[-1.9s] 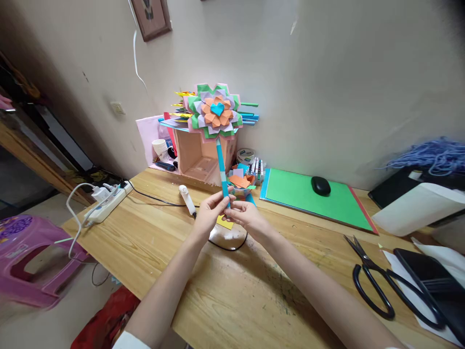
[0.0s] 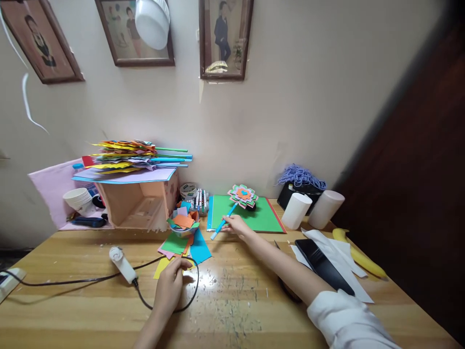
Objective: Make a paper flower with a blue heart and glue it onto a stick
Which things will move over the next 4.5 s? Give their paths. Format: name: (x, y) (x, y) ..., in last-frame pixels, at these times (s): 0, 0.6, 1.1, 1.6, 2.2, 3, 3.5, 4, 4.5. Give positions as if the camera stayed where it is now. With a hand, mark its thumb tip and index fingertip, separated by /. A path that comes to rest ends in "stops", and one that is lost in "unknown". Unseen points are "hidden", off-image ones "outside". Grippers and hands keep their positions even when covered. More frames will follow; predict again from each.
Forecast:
large yellow paper sheet: hidden hidden hidden hidden hidden (267, 215) (270, 220) (295, 209) (263, 268)
stack of colored paper with green top sheet: (247, 215) (247, 215) (243, 213) (241, 211) (237, 211) (234, 212) (241, 212) (230, 209) (244, 216)
left hand: (183, 268)/(191, 269) (204, 269)/(209, 269) (267, 230)/(266, 219) (262, 214)/(257, 218) (260, 209)/(254, 216) (256, 211)/(253, 210) (255, 221)/(259, 221) (265, 211)/(260, 212) (218, 248)/(223, 246)
right hand: (222, 216)/(220, 216) (228, 214)/(226, 215) (286, 219)/(282, 219) unknown

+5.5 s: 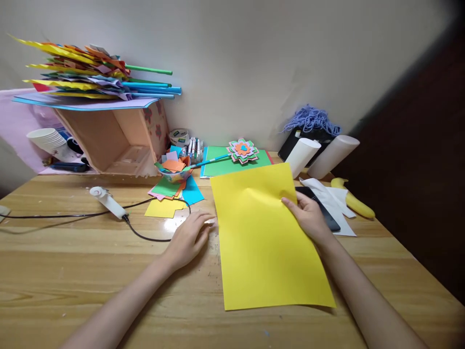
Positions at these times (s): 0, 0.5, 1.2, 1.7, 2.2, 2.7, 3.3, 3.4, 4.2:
large yellow paper sheet: (266, 238) (243, 253) (242, 249) stops
black scissors: (286, 208) (286, 208) (286, 208) (290, 208) (273, 200) (270, 187) stops
black smartphone: (320, 209) (320, 209) (310, 200) (312, 205) (312, 205) (307, 206) (317, 204) stops
left hand: (207, 230)/(216, 220) (209, 234)/(215, 214) (214, 238)/(220, 216) stops
right hand: (280, 200)/(275, 195) (262, 204)/(259, 193) (302, 203)/(319, 195) (269, 209)/(269, 201) (279, 205)/(279, 198) (290, 188)/(288, 189) (285, 204)/(285, 208) (293, 202)/(289, 202) (316, 212)/(338, 213)

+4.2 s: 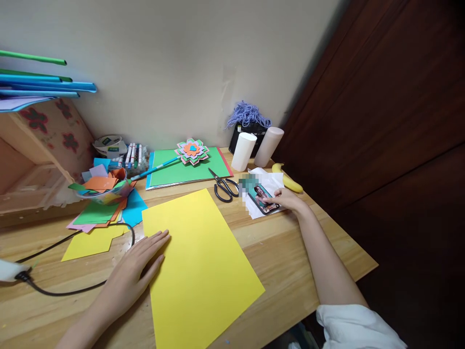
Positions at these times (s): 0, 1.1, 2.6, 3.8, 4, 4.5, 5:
right hand: (261, 201)/(277, 197) (268, 190)/(261, 186) (273, 192)/(277, 197) (285, 208)/(281, 215) (283, 207)/(279, 214) (280, 195)/(270, 192) (276, 200)/(267, 197)

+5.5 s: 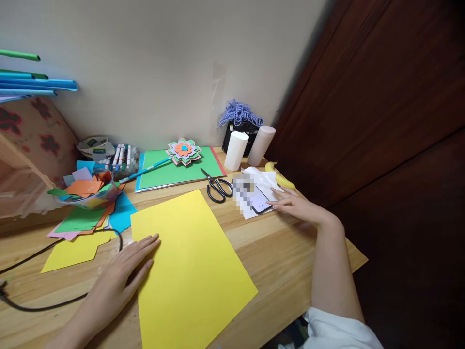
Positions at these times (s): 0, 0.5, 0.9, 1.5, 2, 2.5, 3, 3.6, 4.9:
right hand: (273, 207)/(268, 208) (250, 194)/(257, 177) (242, 195)/(253, 182) (246, 190)/(256, 179) (265, 189)/(254, 183) (265, 192)/(255, 183) (266, 193)/(255, 184) (265, 193)/(254, 183) (258, 184)/(258, 186)

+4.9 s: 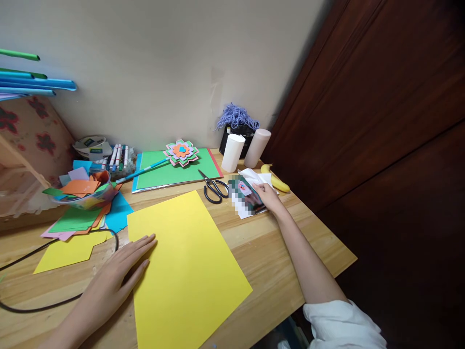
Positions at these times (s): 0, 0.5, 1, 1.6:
right hand: (254, 185)/(254, 187) (248, 188)/(240, 184) (251, 187)/(243, 180) (258, 200)/(259, 184)

